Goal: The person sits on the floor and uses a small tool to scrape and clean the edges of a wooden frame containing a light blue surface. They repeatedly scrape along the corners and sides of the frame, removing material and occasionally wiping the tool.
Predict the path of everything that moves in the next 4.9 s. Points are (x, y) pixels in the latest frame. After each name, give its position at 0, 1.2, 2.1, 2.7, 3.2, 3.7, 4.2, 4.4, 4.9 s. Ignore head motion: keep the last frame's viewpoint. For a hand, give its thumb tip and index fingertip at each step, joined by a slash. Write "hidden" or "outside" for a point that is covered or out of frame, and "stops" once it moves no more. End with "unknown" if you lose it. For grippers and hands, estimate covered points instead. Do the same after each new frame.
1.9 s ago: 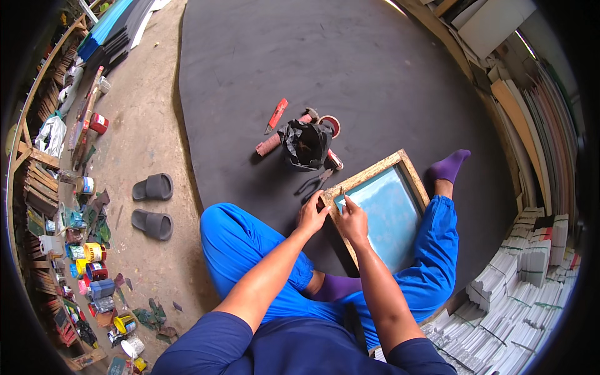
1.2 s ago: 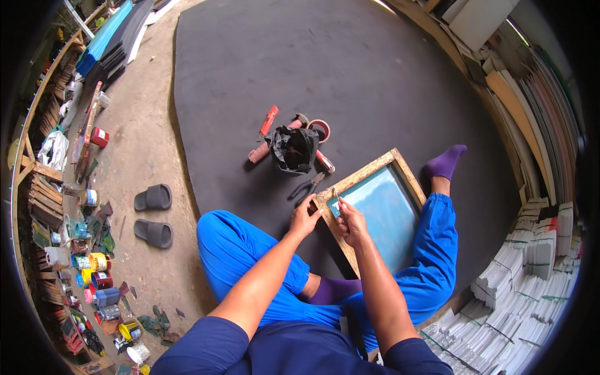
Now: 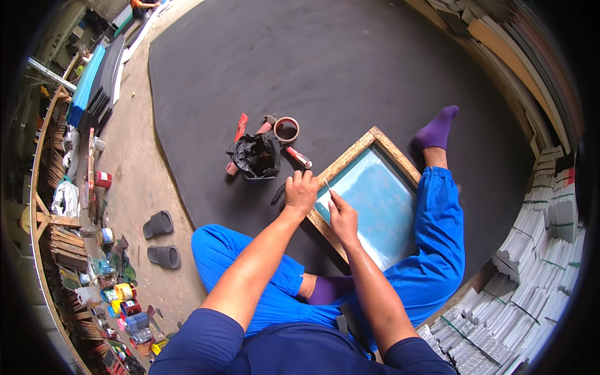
left hand: (313, 184)/(313, 181) (306, 184)/(305, 181) (301, 180)/(298, 176) (309, 184)/(310, 180) (308, 182)/(308, 181) (312, 196)/(312, 184) (310, 198)/(301, 186) stops

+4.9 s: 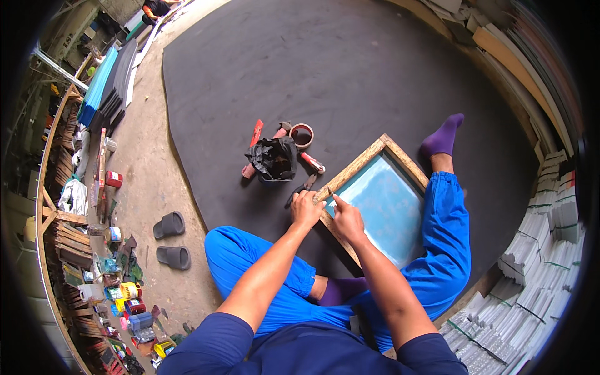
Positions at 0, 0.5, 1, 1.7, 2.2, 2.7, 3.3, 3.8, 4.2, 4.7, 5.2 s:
small red-handled screwdriver: (333, 195) (333, 196) (333, 196) (334, 198) (319, 198) (330, 197) (331, 186) (329, 195) (332, 189) (328, 210) (325, 209)
wooden frame with light blue screen: (378, 204) (378, 205) (375, 205) (371, 215) (371, 218) (368, 220) (362, 215) stops
black-handled pliers: (303, 188) (303, 188) (303, 188) (303, 188) (303, 188) (303, 188) (303, 188) (301, 190) (290, 192) (276, 196) (276, 196)
left hand: (324, 203)/(315, 193) (323, 203)/(314, 193) (324, 204)/(315, 195) (316, 216)/(308, 210) (319, 217)/(308, 212) (320, 217)/(304, 215) (311, 210)/(301, 208) (312, 202)/(299, 191) (295, 203)/(282, 195) (317, 226)/(303, 215) (318, 224)/(306, 215)
right hand: (337, 207)/(334, 197) (336, 205)/(335, 196) (339, 202)/(335, 196) (334, 208)/(335, 196) (323, 209)/(323, 196) (328, 207)/(332, 197) (327, 196)/(333, 187) (325, 203)/(328, 196) (329, 199)/(333, 193) (333, 226)/(332, 212) (331, 220)/(328, 210)

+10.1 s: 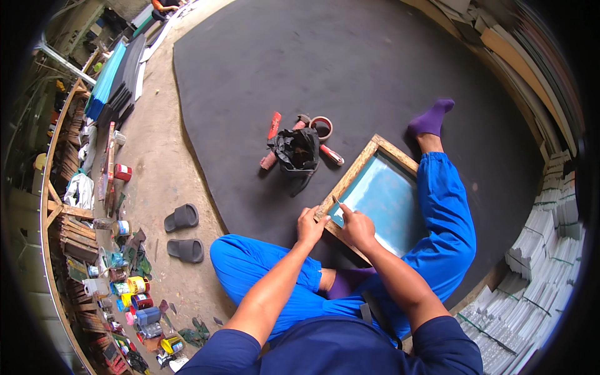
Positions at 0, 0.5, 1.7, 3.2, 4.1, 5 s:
small red-handled screwdriver: (338, 202) (337, 202) (343, 201) (340, 200) (335, 197) (349, 188)
left hand: (329, 217)/(318, 207) (327, 217)/(315, 206) (335, 211)/(325, 201) (333, 211)/(325, 198) (329, 211)/(320, 199) (332, 199)/(328, 190)
right hand: (346, 219)/(343, 208) (342, 214)/(338, 205) (352, 214)/(348, 201) (345, 219)/(343, 202) (342, 210)/(340, 199) (352, 197)/(352, 189)

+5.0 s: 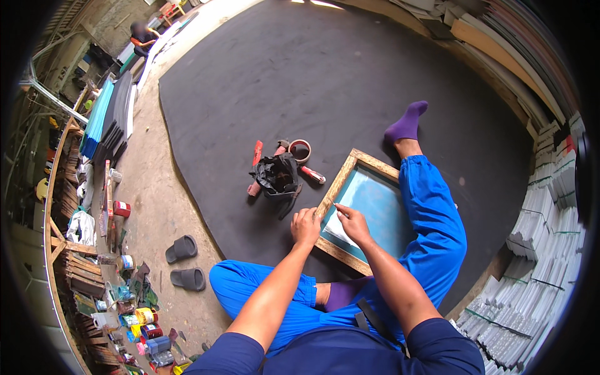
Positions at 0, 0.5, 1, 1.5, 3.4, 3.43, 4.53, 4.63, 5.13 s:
left hand: (320, 217)/(315, 209) (319, 212)/(318, 213) (324, 207)/(322, 204) (329, 204)/(324, 201) (328, 223)/(323, 208) stops

